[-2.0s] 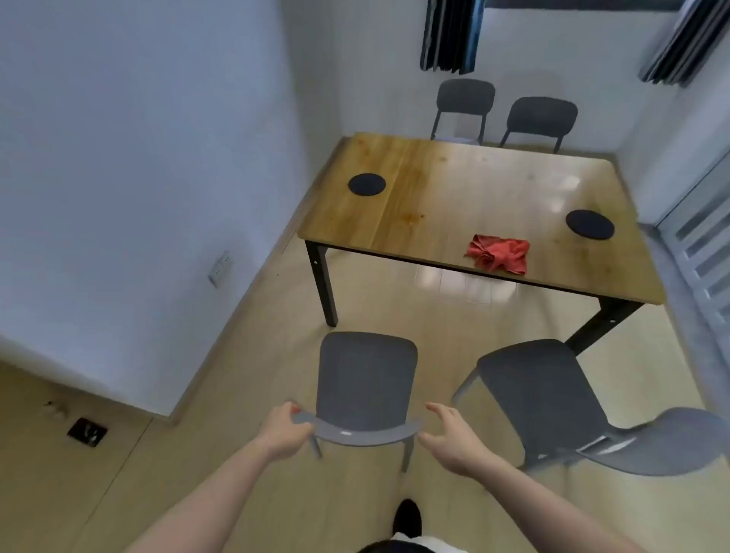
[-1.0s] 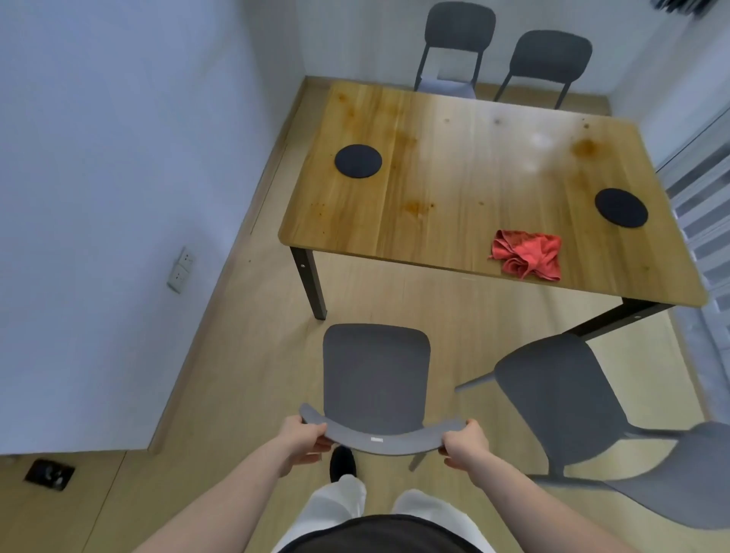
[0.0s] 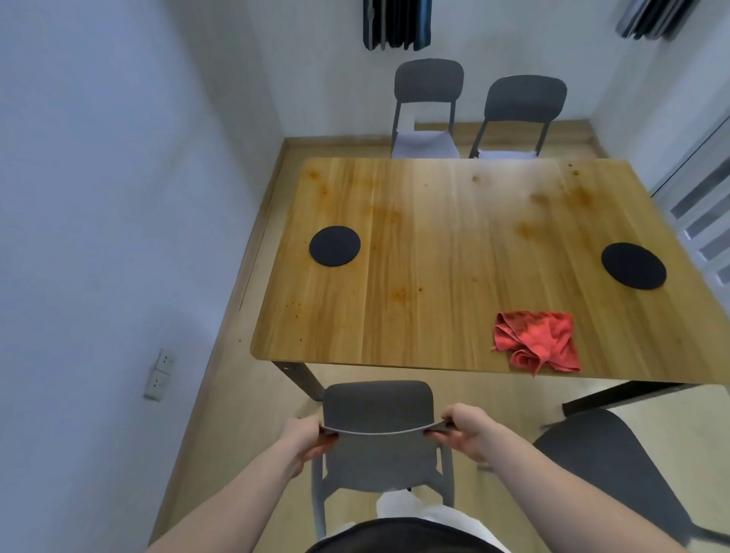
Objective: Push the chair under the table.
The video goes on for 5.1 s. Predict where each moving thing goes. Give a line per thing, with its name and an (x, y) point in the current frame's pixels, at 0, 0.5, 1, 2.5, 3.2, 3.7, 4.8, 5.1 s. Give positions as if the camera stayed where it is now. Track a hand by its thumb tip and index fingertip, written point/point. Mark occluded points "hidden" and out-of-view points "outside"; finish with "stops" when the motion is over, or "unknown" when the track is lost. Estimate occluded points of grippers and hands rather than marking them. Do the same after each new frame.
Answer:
grey plastic chair: (380, 428) (381, 393) (381, 401) (390, 390) stops
grey plastic chair: (622, 479) (622, 479) (622, 479) (622, 479) (622, 479) outside outside (698, 527)
left hand: (327, 429)/(330, 429) (322, 396)/(319, 394) (323, 391)/(320, 386) (342, 448)/(340, 418) outside/(460, 521) outside outside outside
right hand: (441, 426)/(438, 421) (444, 410)/(440, 405) (440, 403)/(448, 387) (434, 427)/(445, 398) outside/(625, 519) outside outside outside/(713, 545)

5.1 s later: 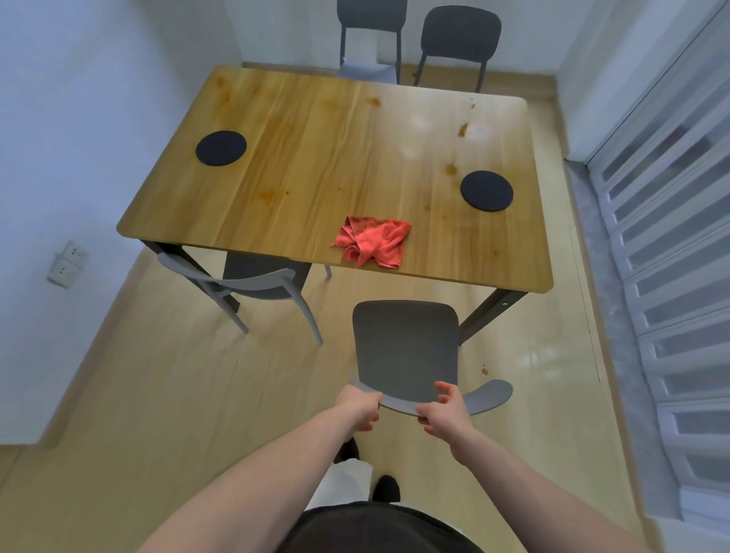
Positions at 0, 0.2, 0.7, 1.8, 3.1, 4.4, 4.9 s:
grey plastic chair: (411, 363) (403, 352) (402, 323) (414, 276) (392, 291) stops
left hand: (376, 394)/(370, 400) (373, 382)/(367, 387) (365, 340)/(358, 341) (361, 271)/(358, 267) (375, 313)/(361, 295) (582, 225)/(566, 206) (583, 145)/(569, 135)
right hand: (418, 409)/(433, 385) (448, 390)/(477, 369) (468, 363)/(472, 360) (454, 293)/(451, 290) (447, 310)/(448, 307) (659, 199)/(643, 186) (664, 104)/(647, 95)

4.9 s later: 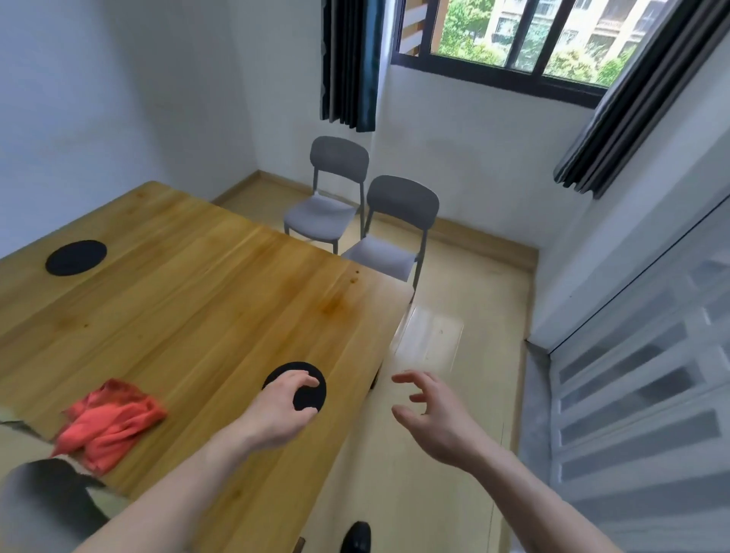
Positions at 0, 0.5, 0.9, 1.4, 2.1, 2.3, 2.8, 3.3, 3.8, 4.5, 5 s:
grey plastic chair: (391, 234) (391, 234) (391, 234) (391, 234) (391, 234) (391, 234) (391, 234) (393, 229) (391, 229) (379, 243) (371, 252)
left hand: (313, 408)/(318, 383) (458, 301)/(455, 288) (455, 256)/(445, 246) (441, 210)/(431, 204) (445, 182)/(435, 181) (440, 184)/(429, 185) (425, 194)/(416, 200) (437, 193)/(438, 195) (435, 192)/(435, 200) (420, 218)/(420, 218) (400, 224)/(402, 230)
right hand: (395, 400)/(392, 374) (502, 302)/(499, 289) (513, 244)/(506, 235) (505, 196)/(498, 189) (478, 162)/(469, 159) (462, 168)/(452, 166) (431, 170)/(420, 171) (410, 169)/(396, 169) (406, 173)/(404, 178) (384, 185)/(380, 190) (366, 198)/(364, 200)

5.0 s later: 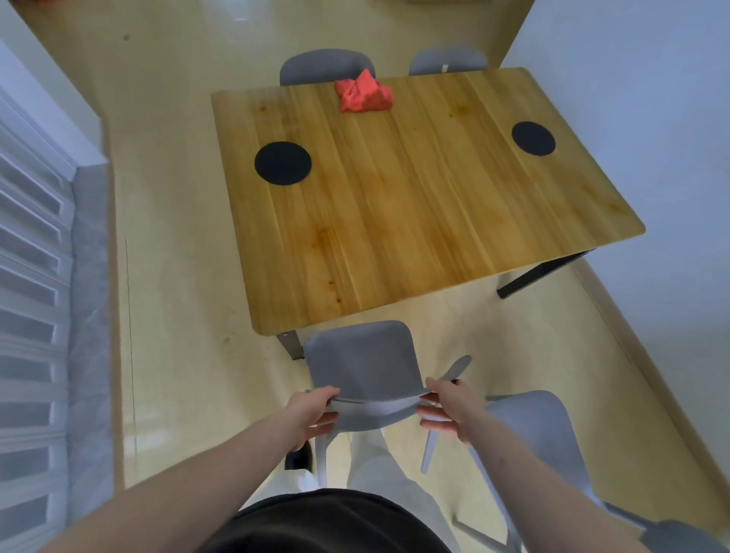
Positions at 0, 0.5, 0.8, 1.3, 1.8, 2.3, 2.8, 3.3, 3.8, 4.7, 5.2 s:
grey plastic chair: (371, 382) (371, 358) (376, 345) (378, 348) (368, 342) (372, 323) stops
grey plastic chair: (553, 456) (553, 456) (553, 456) (553, 456) (553, 456) (553, 456) (553, 456) (553, 498) (549, 499) (565, 460) (566, 439)
left hand: (337, 389)/(332, 397) (344, 351)/(349, 353) (349, 340)/(349, 339) (350, 344)/(342, 342) (336, 343)/(331, 342) (372, 367)/(368, 358) (457, 423)/(458, 404) (562, 482)/(558, 464) (641, 546)/(632, 526) (614, 539)/(580, 544) (610, 506)/(603, 519)
right hand: (426, 381)/(429, 387) (424, 347)/(416, 345) (427, 332)/(422, 329) (422, 337)/(415, 331) (412, 326)/(408, 323) (444, 366)/(443, 353) (564, 493)/(566, 475) outside outside outside/(682, 541) (670, 513)/(661, 498)

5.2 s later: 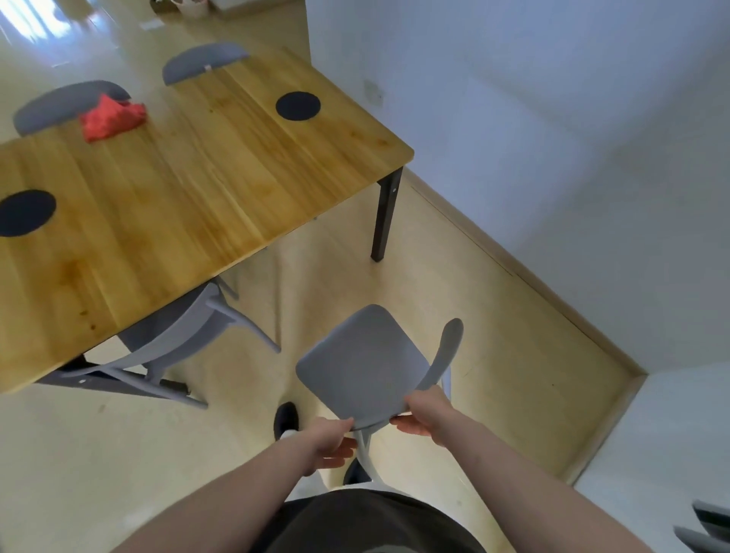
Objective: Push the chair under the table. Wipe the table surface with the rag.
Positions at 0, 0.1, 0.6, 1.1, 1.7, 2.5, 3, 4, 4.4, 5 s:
grey plastic chair: (379, 371) (375, 365) (339, 309) (312, 268) (307, 236) (306, 236) (299, 242) stops
left hand: (353, 419)/(353, 435) (348, 414)/(352, 425) (293, 339)/(303, 343) (286, 282)/(289, 287) (275, 266)/(279, 270) (264, 255)/(266, 262) (257, 279)/(261, 280) (160, 384)/(168, 364) outside outside
right hand: (398, 403)/(392, 392) (397, 394)/(392, 386) (350, 316)/(361, 322) (340, 269)/(343, 270) (328, 249)/(331, 246) (309, 234)/(317, 236) (308, 268)/(319, 261) (237, 413)/(253, 386) (93, 407)/(121, 378) outside

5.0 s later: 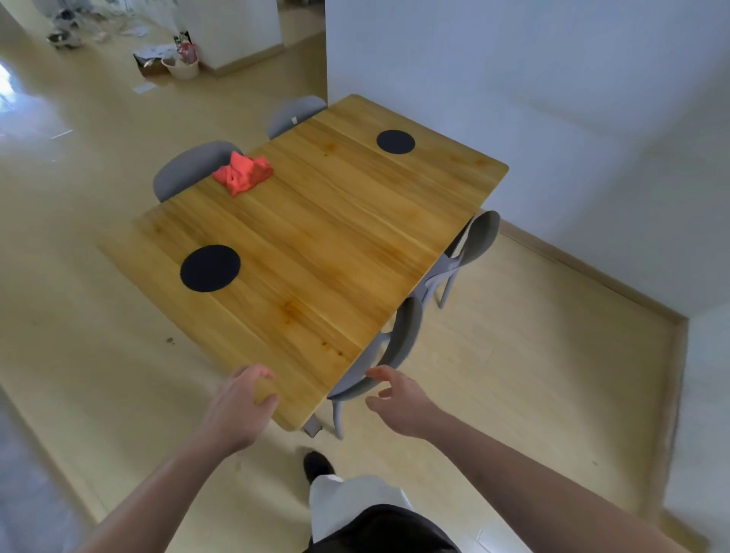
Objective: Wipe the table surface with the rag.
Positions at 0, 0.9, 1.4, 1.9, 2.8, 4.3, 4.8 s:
red rag: (243, 172) (243, 172) (243, 172) (243, 172) (243, 172) (247, 177) (266, 166)
left hand: (278, 392)/(276, 374) (154, 299)/(162, 286) (73, 239)/(84, 228) (61, 171)/(70, 163) (71, 114)/(85, 112) (261, 92)/(271, 98) (310, 108)/(336, 102)
right hand: (370, 394)/(367, 368) (220, 323)/(232, 309) (138, 291)/(157, 277) (122, 215)/(142, 207) (96, 163)/(123, 162) (232, 145)/(253, 160) (270, 139)/(284, 151)

